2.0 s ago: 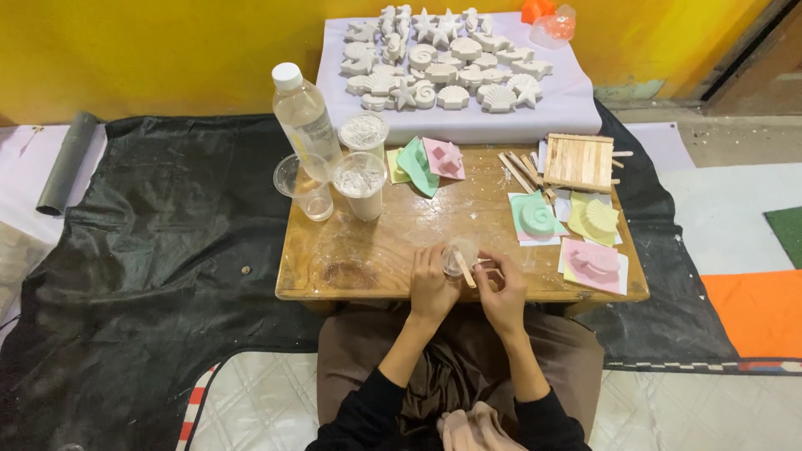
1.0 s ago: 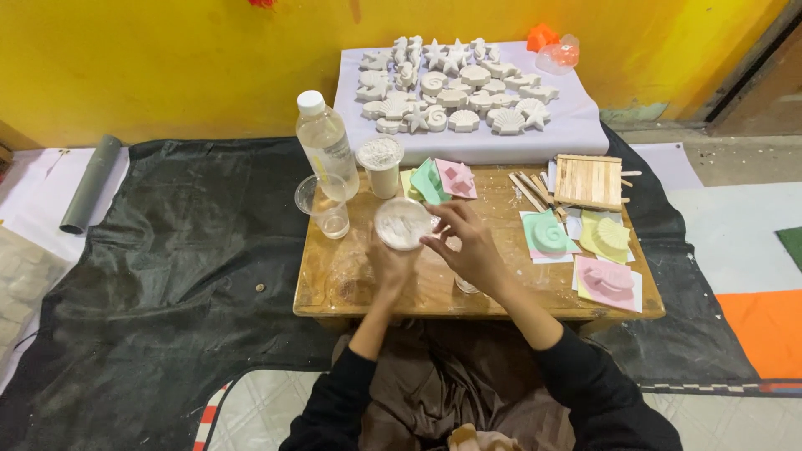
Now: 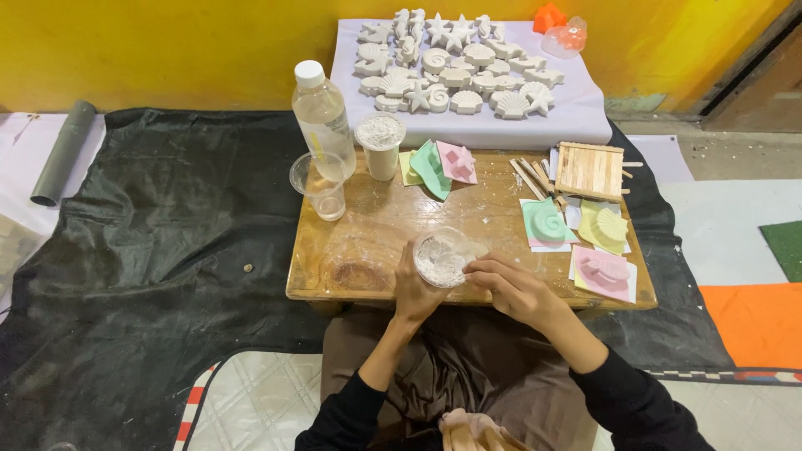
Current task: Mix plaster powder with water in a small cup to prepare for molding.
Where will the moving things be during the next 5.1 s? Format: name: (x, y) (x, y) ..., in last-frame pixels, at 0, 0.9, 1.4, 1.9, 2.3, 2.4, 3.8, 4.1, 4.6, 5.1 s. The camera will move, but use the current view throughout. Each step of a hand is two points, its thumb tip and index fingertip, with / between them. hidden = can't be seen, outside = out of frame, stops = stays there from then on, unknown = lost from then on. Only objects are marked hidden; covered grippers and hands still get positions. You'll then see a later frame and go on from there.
plastic cup of plaster powder: (441, 261) (450, 253) (451, 255) (449, 254) (434, 255) (432, 255) (442, 261) (446, 264) (454, 264) (457, 266)
clear plastic spoon: (449, 258) (462, 264) (474, 256) (493, 241) (505, 241) (504, 243) (490, 258) (458, 267) (464, 270) (472, 271)
left hand: (466, 275)/(432, 234) (463, 272)/(440, 225) (462, 274)/(442, 225) (466, 272)/(438, 225) (457, 272)/(418, 237) (457, 271)/(415, 238) (465, 274)/(425, 236) (467, 276)/(431, 242) (472, 276)/(437, 242) (470, 272)/(437, 244)
right hand: (474, 276)/(465, 279) (511, 248)/(499, 252) (527, 223)/(515, 237) (527, 217)/(518, 229) (557, 218)/(547, 229) (559, 221)/(548, 232) (551, 256)/(531, 258) (468, 280)/(465, 280) (476, 272)/(474, 273) (509, 254)/(498, 270)

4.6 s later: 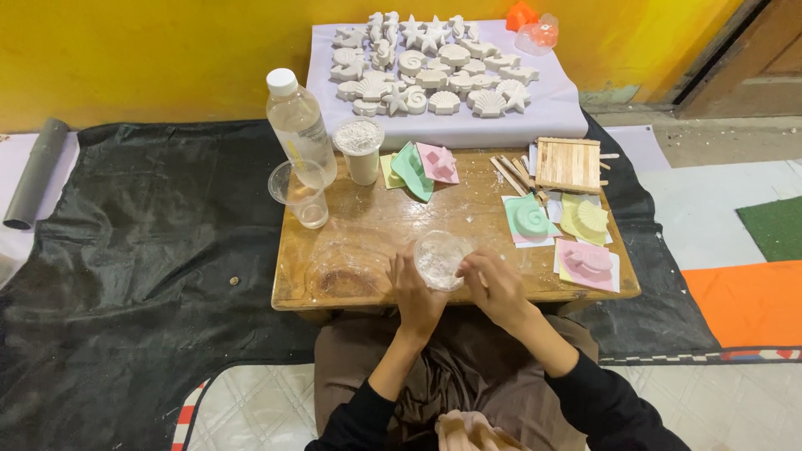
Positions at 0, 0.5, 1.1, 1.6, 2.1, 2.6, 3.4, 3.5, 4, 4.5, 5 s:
right hand: (460, 268)/(459, 269) (491, 248)/(481, 264) (508, 227)/(495, 239) (496, 255)/(481, 255) (473, 258)/(461, 262) (477, 250)/(466, 257) (488, 284)/(473, 278) (470, 291)/(461, 287) (464, 303)/(454, 296) (463, 288)/(455, 287) (472, 281)/(461, 280)

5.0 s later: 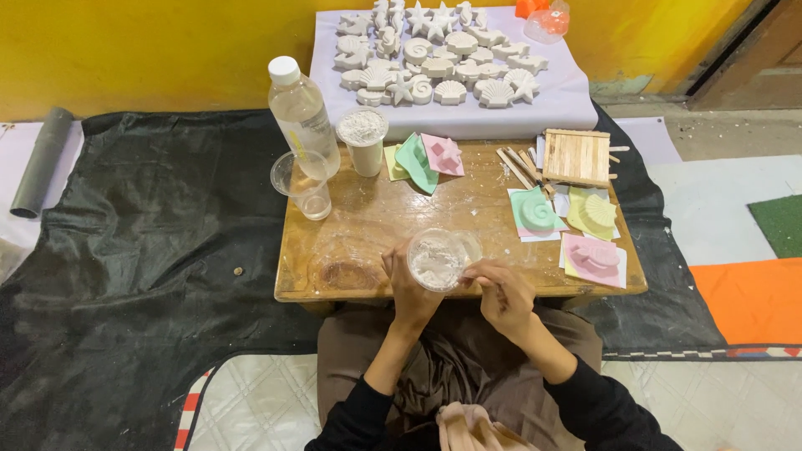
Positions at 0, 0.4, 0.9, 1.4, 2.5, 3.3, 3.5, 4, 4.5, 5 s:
plastic cup of plaster powder: (436, 262) (441, 254) (433, 248) (426, 235) (414, 233) (420, 231) (418, 227) (409, 233) (410, 242) (410, 242)
clear plastic spoon: (450, 272) (459, 260) (457, 246) (466, 217) (487, 236) (452, 229) (443, 226) (423, 228) (419, 238) (419, 238)
left hand: (455, 268)/(418, 240) (458, 265)/(423, 233) (457, 265)/(416, 228) (446, 252)/(410, 214) (445, 242)/(384, 219) (451, 244)/(403, 205) (447, 244)/(411, 205) (439, 249)/(391, 208) (403, 364)/(401, 371) (411, 342)/(414, 343)
right hand: (476, 277)/(465, 275) (508, 232)/(493, 248) (506, 218)/(494, 231) (507, 200)/(497, 210) (547, 228)/(530, 234) (507, 202)/(492, 210) (481, 209)/(468, 216) (445, 258)/(440, 223) (481, 387)/(488, 392) (481, 330)/(477, 328)

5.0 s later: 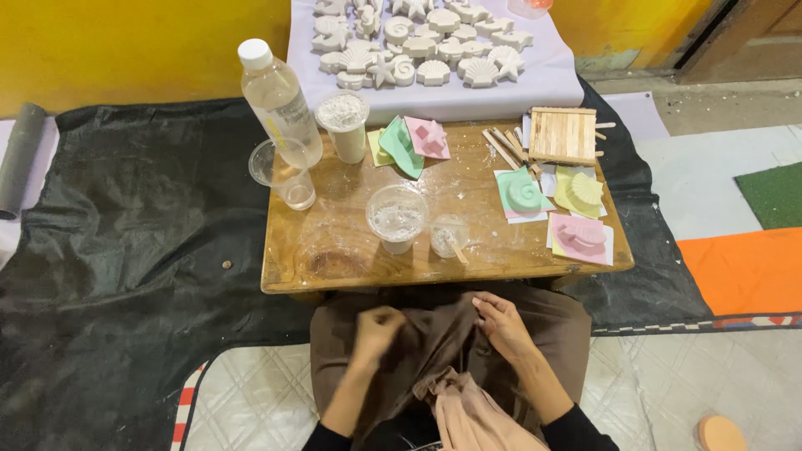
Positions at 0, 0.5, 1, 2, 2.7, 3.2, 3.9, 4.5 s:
plastic cup of plaster powder: (397, 218) (397, 218) (397, 218) (406, 202) (412, 205) (415, 225) (419, 219) (411, 216)
clear plastic spoon: (406, 214) (406, 214) (406, 214) (425, 199) (429, 191) (427, 226) (441, 220) (444, 199)
left hand: (403, 316)/(406, 316) (393, 316)/(402, 314) (405, 304)/(410, 308) (431, 219)/(393, 183) (434, 229)/(416, 181) (442, 248)/(408, 192) (447, 236)/(405, 190) (443, 229)/(390, 188)
right hand: (471, 300)/(468, 299) (414, 307)/(435, 309) (396, 335)/(389, 333) (463, 186)/(453, 188) (454, 171)/(443, 183) (442, 219)/(433, 225) (466, 198)/(461, 209) (478, 174)/(473, 182)

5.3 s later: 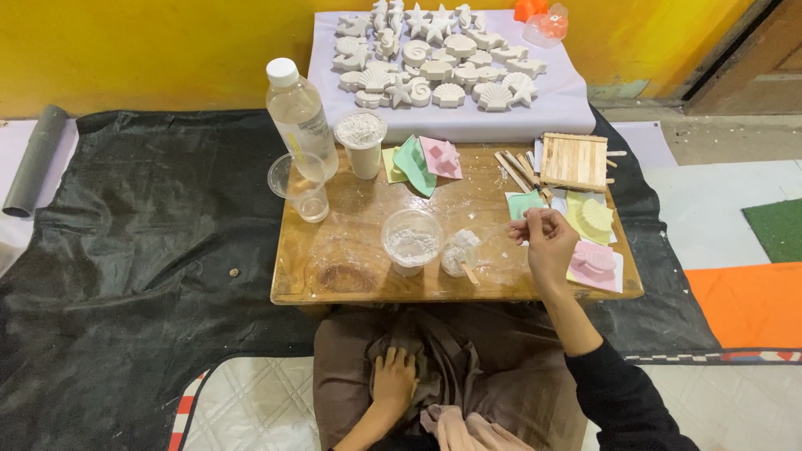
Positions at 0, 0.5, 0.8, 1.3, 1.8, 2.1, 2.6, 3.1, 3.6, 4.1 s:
plastic cup of plaster powder: (411, 242) (411, 242) (411, 242) (411, 242) (412, 241) (411, 239) (391, 227) (345, 173) (346, 165) (355, 175)
clear plastic spoon: (485, 236) (484, 241) (484, 239) (482, 239) (491, 224) (450, 215) (406, 213) (384, 143) (385, 131) (389, 136)
clear plastic water cup: (301, 187) (301, 187) (301, 187) (301, 187) (301, 187) (301, 187) (301, 187) (301, 187) (301, 187) (291, 163)
left hand: (418, 380)/(410, 357) (478, 397)/(477, 387) (478, 391)/(487, 377) (395, 291)/(394, 290) (438, 262)/(388, 222) (441, 251)/(388, 217) (422, 243)/(373, 205) (377, 178)/(323, 155) (376, 171)/(324, 150) (320, 182)/(258, 163)
right hand: (529, 208)/(524, 215) (517, 222)/(514, 225) (519, 226)/(518, 226) (524, 225)/(519, 229) (550, 203)/(543, 210) (493, 195)/(490, 206) (433, 201)/(427, 194) (371, 145)/(369, 142) (368, 141)/(369, 135) (413, 157)/(417, 150)

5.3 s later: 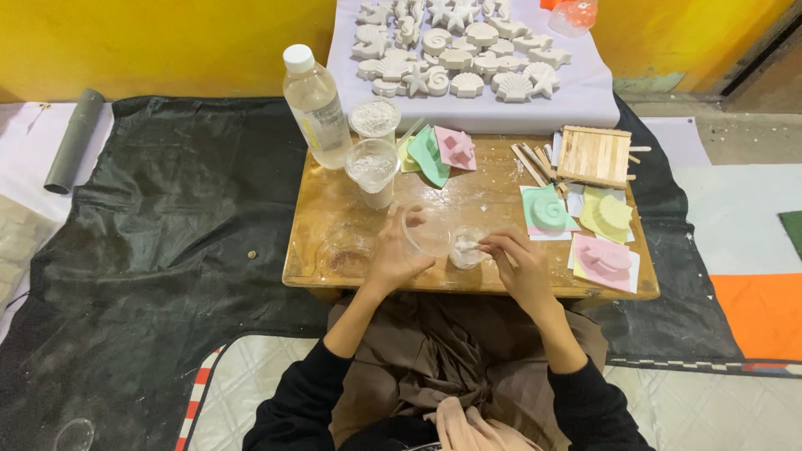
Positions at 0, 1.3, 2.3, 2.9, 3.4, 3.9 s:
wooden stirring stick: (477, 247) (492, 253) stops
clear plastic water cup: (425, 231) (432, 236) (436, 237) (436, 236) (436, 229) (401, 228)
left hand: (436, 262)/(422, 207) (438, 272)/(445, 212) (442, 267)/(451, 214) (442, 266)/(451, 213) (449, 265)/(440, 211) (427, 253)/(400, 200)
right hand: (482, 242)/(477, 244) (435, 297)/(445, 262) (438, 295)/(445, 259) (438, 293)/(445, 258) (442, 295)/(449, 258) (508, 256)/(531, 231)

